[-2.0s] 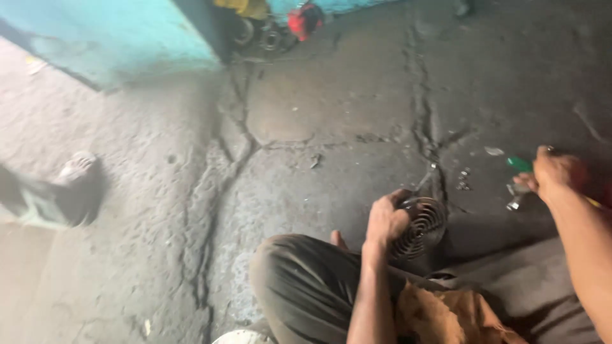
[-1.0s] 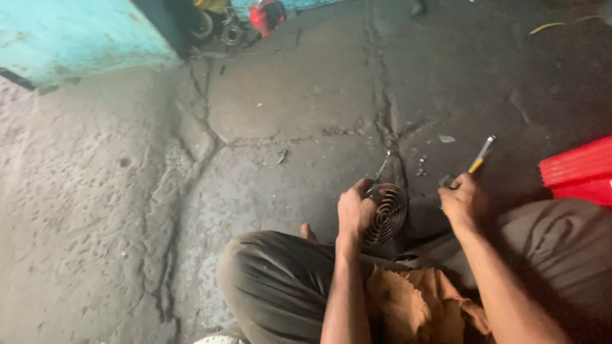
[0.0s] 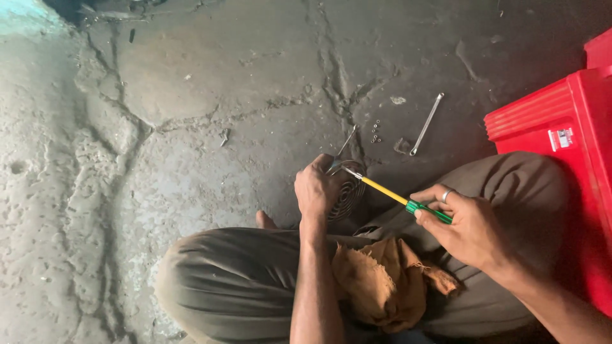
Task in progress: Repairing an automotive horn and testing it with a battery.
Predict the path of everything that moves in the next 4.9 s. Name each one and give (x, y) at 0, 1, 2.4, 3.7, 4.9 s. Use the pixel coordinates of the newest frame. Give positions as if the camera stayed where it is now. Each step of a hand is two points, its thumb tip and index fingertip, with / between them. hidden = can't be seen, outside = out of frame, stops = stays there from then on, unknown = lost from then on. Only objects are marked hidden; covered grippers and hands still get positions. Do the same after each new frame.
round horn with chrome grille: (344, 192) (347, 188) (357, 191) stops
green-handled yellow screwdriver: (398, 199) (397, 181) (415, 178) (414, 173) (417, 172)
left hand: (346, 171)/(332, 161) (346, 166)/(334, 158) (356, 166)/(343, 161) stops
right hand: (418, 215)/(413, 199) (421, 199)/(418, 178) (435, 178)/(434, 172) (438, 185)/(425, 164) (428, 173)/(420, 156)

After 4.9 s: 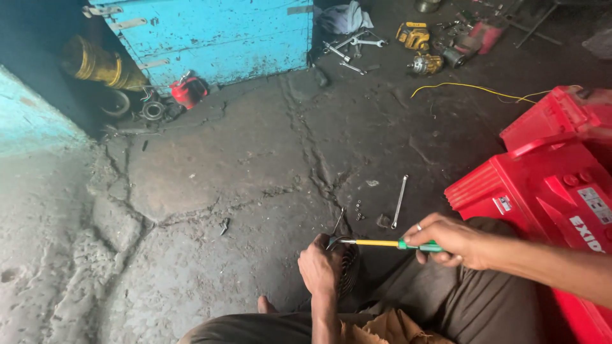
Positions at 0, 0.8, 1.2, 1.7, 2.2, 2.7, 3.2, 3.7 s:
green-handled yellow screwdriver: (392, 244) (384, 240) (389, 243) (392, 244) (394, 243) (396, 248) (389, 255) (392, 207)
right hand: (401, 243)/(391, 230) (417, 256)/(388, 233) (407, 248)/(398, 236) (404, 251)/(391, 234) (409, 236)/(399, 231) (402, 253)/(395, 244) (409, 263)/(390, 247) (408, 215)/(397, 207)

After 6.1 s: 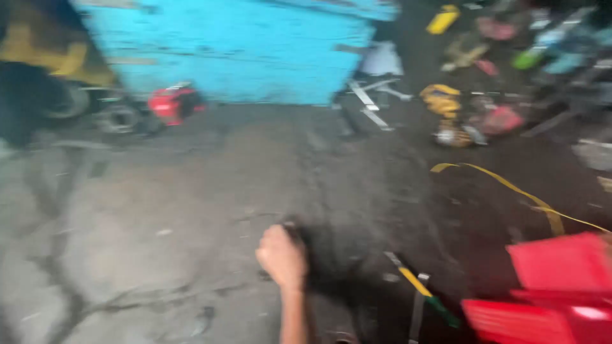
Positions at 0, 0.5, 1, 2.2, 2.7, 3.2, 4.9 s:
left hand: (287, 229)/(283, 241) (294, 234)/(290, 239) (301, 225)/(291, 231) (280, 243)/(275, 233) (302, 248)/(300, 219) (305, 247)/(303, 221) (262, 268)/(270, 248)

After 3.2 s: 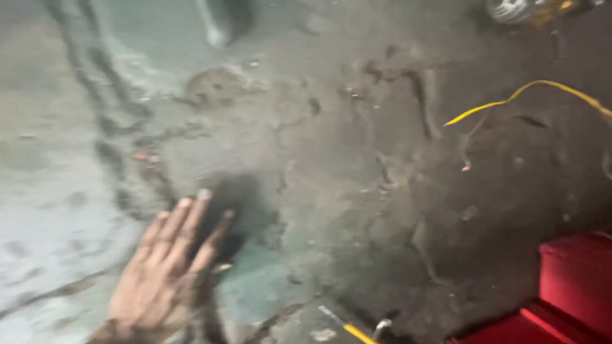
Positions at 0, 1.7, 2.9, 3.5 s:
red Exide Xpress battery: (579, 279) hidden outside outside
yellow test wire: (535, 82) (535, 82) (535, 82) (556, 279)
left hand: (228, 267)/(229, 213) (195, 225)/(208, 195) (244, 242)/(248, 211) (247, 238)/(262, 205)

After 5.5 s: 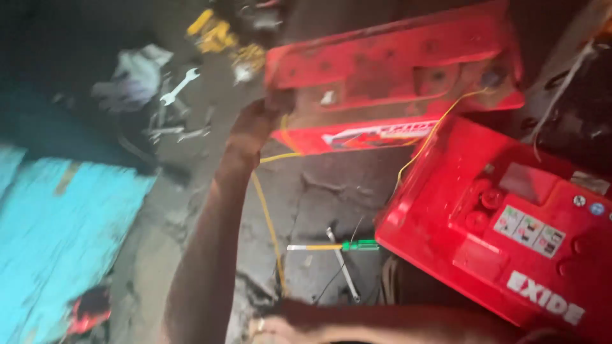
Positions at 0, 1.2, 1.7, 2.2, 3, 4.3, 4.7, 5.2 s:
green-handled yellow screwdriver: (335, 247) (335, 247) (335, 247) (335, 247) (335, 247) (335, 247) (333, 257) (436, 343)
yellow test wire: (264, 201) (233, 278) (231, 262) (232, 270) (235, 265) (228, 291) (260, 316) (272, 320)
thin black test wire: (335, 275) outside outside outside outside (311, 307) outside outside
left hand: (280, 132)/(275, 129) outside outside outside outside outside outside outside
right hand: outside outside outside outside outside outside (349, 328)/(347, 311) outside

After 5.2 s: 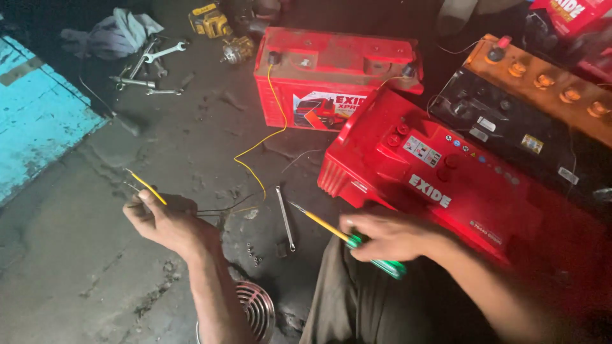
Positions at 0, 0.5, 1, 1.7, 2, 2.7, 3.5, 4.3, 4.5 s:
green-handled yellow screwdriver: (346, 238) (449, 9) (451, 20) (425, 33) (426, 28) (222, 193) (220, 188) (233, 163) (244, 177)
yellow test wire: (237, 160) (228, 154) (231, 148) (231, 151) (232, 150) (215, 161) (205, 168) (213, 164) (224, 161)
thin black test wire: (244, 201) (247, 204) (239, 210) (250, 205) (258, 204) (174, 200) (187, 209) (194, 207) (203, 210)
left hand: (139, 192)/(148, 198) (146, 189)/(155, 198) (151, 194)/(159, 206) (159, 191)/(165, 198) (169, 186)/(176, 194) (188, 205)/(191, 205) (195, 219)/(203, 215) (201, 217)/(210, 212) (213, 218)/(218, 215)
right hand: (353, 256)/(353, 244) (448, 7)/outside (453, 15)/(452, 13) (417, 37)/(428, 29) (408, 42)/(417, 36) (219, 215)/(211, 207) (216, 200)/(216, 199) (226, 184)/(229, 186) (236, 195)/(239, 197)

